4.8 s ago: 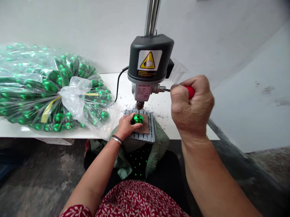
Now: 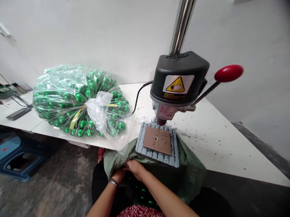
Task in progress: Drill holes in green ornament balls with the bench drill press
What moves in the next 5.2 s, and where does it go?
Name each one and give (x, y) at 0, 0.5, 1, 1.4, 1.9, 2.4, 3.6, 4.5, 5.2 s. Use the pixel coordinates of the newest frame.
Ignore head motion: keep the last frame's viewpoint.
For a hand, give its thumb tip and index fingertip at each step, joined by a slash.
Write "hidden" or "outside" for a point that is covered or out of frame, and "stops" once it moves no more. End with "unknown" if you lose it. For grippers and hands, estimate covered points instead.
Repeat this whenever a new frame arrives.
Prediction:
drill press lever with red knob: (228, 74) (228, 74) (228, 74) (228, 74) (228, 74) (228, 74) (206, 70) (212, 70) hidden
shiny green ornament ball: hidden hidden hidden hidden hidden (118, 138) (150, 132) (158, 135) (158, 136)

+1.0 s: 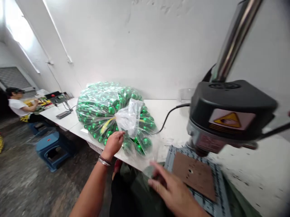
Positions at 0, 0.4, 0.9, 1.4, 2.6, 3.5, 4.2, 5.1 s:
drill press lever with red knob: (282, 128) (282, 128) (282, 128) (282, 128) outside outside hidden outside
clear plastic bag of green balls: (113, 118) (115, 115) (116, 113) (114, 115) (117, 113) stops
shiny green ornament ball: hidden hidden hidden (146, 158) (183, 161) (192, 168) stops
left hand: (119, 134)/(123, 132) (112, 104)/(103, 103) (117, 125)/(113, 120) (113, 132)/(112, 127) (182, 162)/(179, 154) (188, 174)/(185, 157) (193, 178)/(189, 159) (193, 175)/(188, 158)
right hand: (149, 180)/(148, 166) (130, 132)/(127, 134) (138, 99)/(135, 101) (140, 93)/(137, 96) outside/(279, 112) outside unknown

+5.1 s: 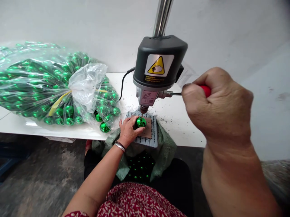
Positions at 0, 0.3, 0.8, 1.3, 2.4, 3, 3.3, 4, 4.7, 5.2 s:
drill press lever with red knob: (202, 92) (198, 100) (189, 113) (195, 103) (204, 67) (203, 67) (204, 67) (205, 66) (206, 68) (206, 70)
shiny green ornament ball: (105, 127) (105, 127) (105, 127) (105, 127) hidden (136, 118) (139, 120) (137, 120) (139, 122) (139, 122)
right hand: (192, 87)/(193, 92) (188, 95)/(189, 100) (182, 105)/(181, 109) (185, 93)/(186, 98) (192, 60)/(195, 69) (188, 61)/(195, 69) (188, 62)/(197, 69) (191, 60)/(200, 69) (190, 64)/(197, 70) (189, 64)/(198, 71)

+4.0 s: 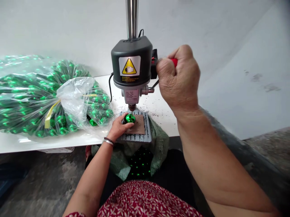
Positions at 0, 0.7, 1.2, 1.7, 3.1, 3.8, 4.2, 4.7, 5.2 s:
drill press lever with red knob: (172, 63) (172, 65) (173, 66) (172, 66) (166, 107) (173, 68) (173, 62) stops
shiny green ornament ball: (130, 119) (132, 121) (132, 121) (132, 120) (133, 122) (132, 122) (141, 147) hidden hidden
shiny green ornament ball: hidden hidden hidden hidden hidden hidden hidden (95, 121) (112, 122)
right hand: (160, 59)/(168, 66) (160, 62)/(166, 67) (159, 62)/(167, 68) (159, 63)/(167, 67) (158, 101)/(160, 104) (160, 65)/(164, 75) (163, 58)/(164, 67) (160, 54)/(165, 66) (162, 54)/(165, 67)

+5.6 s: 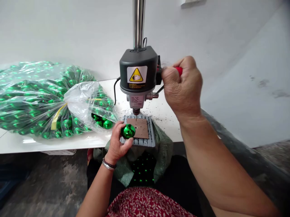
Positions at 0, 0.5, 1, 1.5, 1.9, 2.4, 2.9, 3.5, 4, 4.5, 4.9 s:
drill press lever with red knob: (177, 71) (176, 71) (174, 64) (173, 59) (173, 60) (178, 74) (178, 91) (173, 108) (168, 120) (175, 63) (175, 64)
shiny green ornament ball: (129, 131) (133, 128) (131, 123) (133, 124) (135, 125) (137, 125) (137, 125) (137, 125) (137, 125) (141, 137) hidden
left hand: (130, 136)/(125, 124) (135, 131)/(134, 123) (134, 122)/(130, 118) (136, 126)/(132, 119) (138, 130)/(135, 120) (139, 130)/(136, 121) (140, 130)/(135, 120) (140, 130)/(135, 120) (140, 131)/(135, 121) (142, 147)/(142, 130) (106, 126)/(107, 121)
right hand: (167, 65)/(172, 74) (167, 65)/(171, 74) (165, 59)/(173, 69) (165, 55)/(173, 63) (165, 55)/(174, 64) (165, 70)/(171, 75) (167, 86)/(172, 91) (165, 102)/(166, 104) (161, 115)/(163, 115) (167, 61)/(169, 64) (166, 63)/(169, 65)

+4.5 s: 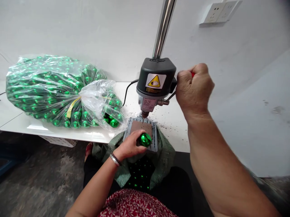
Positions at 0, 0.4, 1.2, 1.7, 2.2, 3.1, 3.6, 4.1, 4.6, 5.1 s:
drill press lever with red knob: (191, 75) (192, 76) (191, 76) (191, 74) (190, 71) (192, 72) (193, 73) (190, 104) (185, 114) (179, 122)
shiny green ornament ball: hidden (114, 122) (118, 126) (135, 127) (136, 126) (141, 128) stops
left hand: (145, 149)/(147, 133) (113, 123)/(114, 119) (120, 127)/(118, 126) (139, 129)/(135, 123) (139, 129)/(135, 122) (143, 134)/(143, 123) stops
right hand: (184, 73)/(186, 76) (183, 74)/(185, 76) (183, 72)/(187, 76) (182, 67)/(186, 75) (183, 67)/(188, 74) (183, 68)/(192, 74) (184, 69)/(188, 75) (182, 101)/(184, 104) (178, 109)/(172, 109) (173, 118)/(168, 117)

